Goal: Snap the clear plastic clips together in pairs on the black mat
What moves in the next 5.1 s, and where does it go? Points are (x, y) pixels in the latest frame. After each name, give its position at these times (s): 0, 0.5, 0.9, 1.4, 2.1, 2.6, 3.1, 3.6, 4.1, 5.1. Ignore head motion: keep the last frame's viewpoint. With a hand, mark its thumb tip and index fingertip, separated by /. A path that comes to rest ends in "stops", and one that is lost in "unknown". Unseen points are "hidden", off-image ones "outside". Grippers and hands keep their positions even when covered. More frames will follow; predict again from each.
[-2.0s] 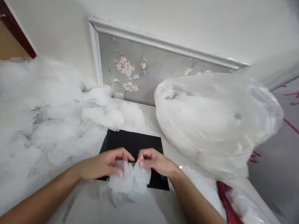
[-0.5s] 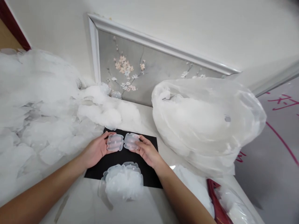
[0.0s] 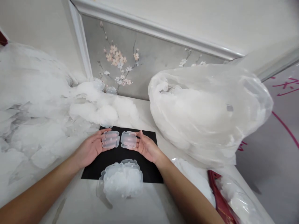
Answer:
clear plastic clip: (111, 139) (112, 141) (111, 139) (111, 147) (109, 145) hidden hidden hidden hidden hidden
clear plastic clip: (129, 140) (129, 140) (129, 138) (128, 146) (130, 146) hidden hidden hidden hidden hidden
clear plastic clip: hidden hidden hidden hidden hidden hidden hidden (105, 136) (109, 138) (112, 138)
clear plastic clip: hidden hidden hidden hidden hidden hidden hidden (137, 124) (126, 140) (129, 139)
left hand: (105, 134)/(110, 129) (102, 128)/(113, 131) (101, 126)/(113, 129) (105, 131)/(109, 125) (107, 139)/(112, 135) (97, 143)/(100, 137) (83, 135)/(77, 137) (104, 128)/(106, 130) (107, 130)/(112, 131) (111, 139)/(108, 128)
right hand: (140, 129)/(131, 134) (135, 138)/(131, 135) (138, 134)/(134, 140) (141, 131)/(133, 134) (132, 141)/(132, 138) (133, 142)/(133, 139) (138, 123)/(139, 124) (138, 129)/(140, 124) (131, 139)/(132, 133) (134, 133)/(133, 133)

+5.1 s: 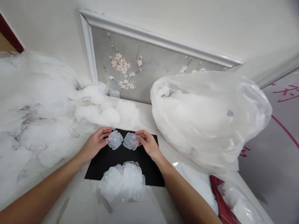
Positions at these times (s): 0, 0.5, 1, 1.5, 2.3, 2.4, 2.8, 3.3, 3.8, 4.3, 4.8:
clear plastic clip: (115, 140) (114, 140) (117, 142) (118, 148) (116, 177) hidden hidden hidden hidden hidden hidden
clear plastic clip: (131, 141) (132, 141) (131, 144) (132, 152) (133, 176) hidden hidden hidden hidden hidden hidden
clear plastic clip: hidden hidden hidden hidden hidden hidden hidden (110, 142) (113, 142) (117, 145) (116, 145)
left hand: (114, 140)/(111, 129) (112, 137)/(113, 129) (106, 143)/(117, 133) (115, 144)/(118, 146) (116, 179)/(115, 176) (105, 155)/(104, 157) (83, 141)/(85, 135) (112, 138)/(112, 134) (112, 145)/(115, 139) (110, 132)/(116, 130) (109, 131)/(117, 130)
right hand: (136, 136)/(135, 135) (138, 132)/(136, 135) (136, 137)/(134, 140) (131, 152)/(132, 150) (134, 179)/(135, 171) (132, 153)/(133, 150) (133, 126)/(135, 124) (138, 134)/(140, 135) (138, 136)/(136, 136) (140, 132)/(134, 136) (140, 133)/(133, 136)

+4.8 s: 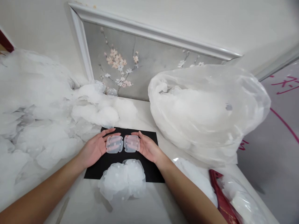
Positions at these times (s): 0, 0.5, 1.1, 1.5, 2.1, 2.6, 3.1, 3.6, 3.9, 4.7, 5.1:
clear plastic clip: hidden hidden hidden hidden hidden hidden hidden (56, 123) (113, 140) (112, 140) (110, 137)
clear plastic clip: hidden hidden hidden hidden hidden hidden hidden (93, 127) (127, 142) (137, 138) (136, 135)
left hand: (106, 130)/(114, 129) (106, 131)/(115, 130) (113, 140)/(114, 129) (113, 141)/(117, 133) (115, 141)/(113, 142) (104, 160)/(102, 160) (66, 159)/(70, 147) (59, 124)/(59, 124) (115, 149)/(116, 139) (113, 142)/(114, 131) (111, 133)/(111, 133)
right hand: (138, 132)/(132, 135) (137, 132)/(131, 136) (136, 134)/(133, 135) (137, 132)/(133, 137) (131, 147)/(131, 147) (133, 163)/(134, 163) (97, 144)/(95, 139) (94, 126)/(93, 126) (131, 144)/(128, 144) (136, 135)/(138, 135) (148, 126)/(139, 129)

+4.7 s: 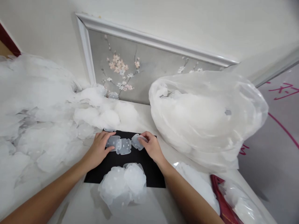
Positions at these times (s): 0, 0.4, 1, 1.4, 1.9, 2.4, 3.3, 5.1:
clear plastic clip: (113, 143) (111, 140) (111, 144) (111, 145) (111, 146) (110, 145) (110, 150) hidden
clear plastic clip: (138, 141) (137, 139) (135, 142) (134, 145) (134, 145) (138, 146) (128, 147) hidden
left hand: (114, 145)/(115, 134) (113, 135)/(112, 135) (104, 128)/(113, 135) (104, 128)/(113, 135) (100, 128)/(113, 136) (100, 127)/(113, 135) (101, 130)/(103, 131) unknown
right hand: (137, 138)/(139, 138) (149, 129)/(140, 132) (148, 130)/(137, 135) (146, 132)/(134, 137) (141, 137)/(133, 138) (141, 135)/(139, 142) (125, 140)/(126, 138) (132, 139)/(132, 138)

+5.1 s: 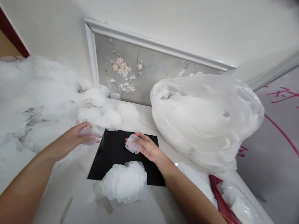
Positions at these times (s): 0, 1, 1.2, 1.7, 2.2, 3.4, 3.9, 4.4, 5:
pile of clear plastic clips: (124, 182) (124, 182) (124, 182) (124, 182) (124, 182) (116, 186) hidden hidden hidden
clear plastic clip: hidden (118, 137) (118, 147) (118, 147) (118, 147) hidden hidden hidden hidden
clear plastic clip: (134, 144) (134, 144) (133, 144) (133, 145) (128, 139) hidden hidden hidden hidden
clear plastic clip: hidden hidden hidden hidden hidden (115, 140) (114, 143) (117, 151) (105, 141)
right hand: (134, 138)/(134, 137) (144, 132)/(135, 135) (143, 131)/(139, 135) (135, 141)/(136, 142) (130, 138)/(129, 138) (120, 201)/(123, 180) unknown

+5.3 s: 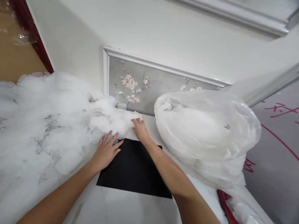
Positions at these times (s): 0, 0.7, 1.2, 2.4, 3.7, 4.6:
clear plastic clip: hidden (151, 153) (152, 152) (148, 167) (147, 182) (147, 182)
clear plastic clip: hidden (145, 165) (141, 163) (133, 163) (128, 185) (128, 185)
clear plastic clip: hidden hidden hidden hidden (126, 147) (120, 148)
clear plastic clip: hidden hidden hidden hidden (133, 144) (144, 158)
left hand: (118, 148)/(123, 141) (131, 155)/(134, 152) (134, 160)/(140, 163) (131, 151)/(135, 153) (126, 152)/(122, 150) (120, 143)/(118, 136)
right hand: (133, 128)/(131, 120) (151, 150)/(152, 152) (157, 146)/(156, 147) (155, 157)/(148, 155) (137, 153)/(136, 147) (149, 148)/(147, 147)

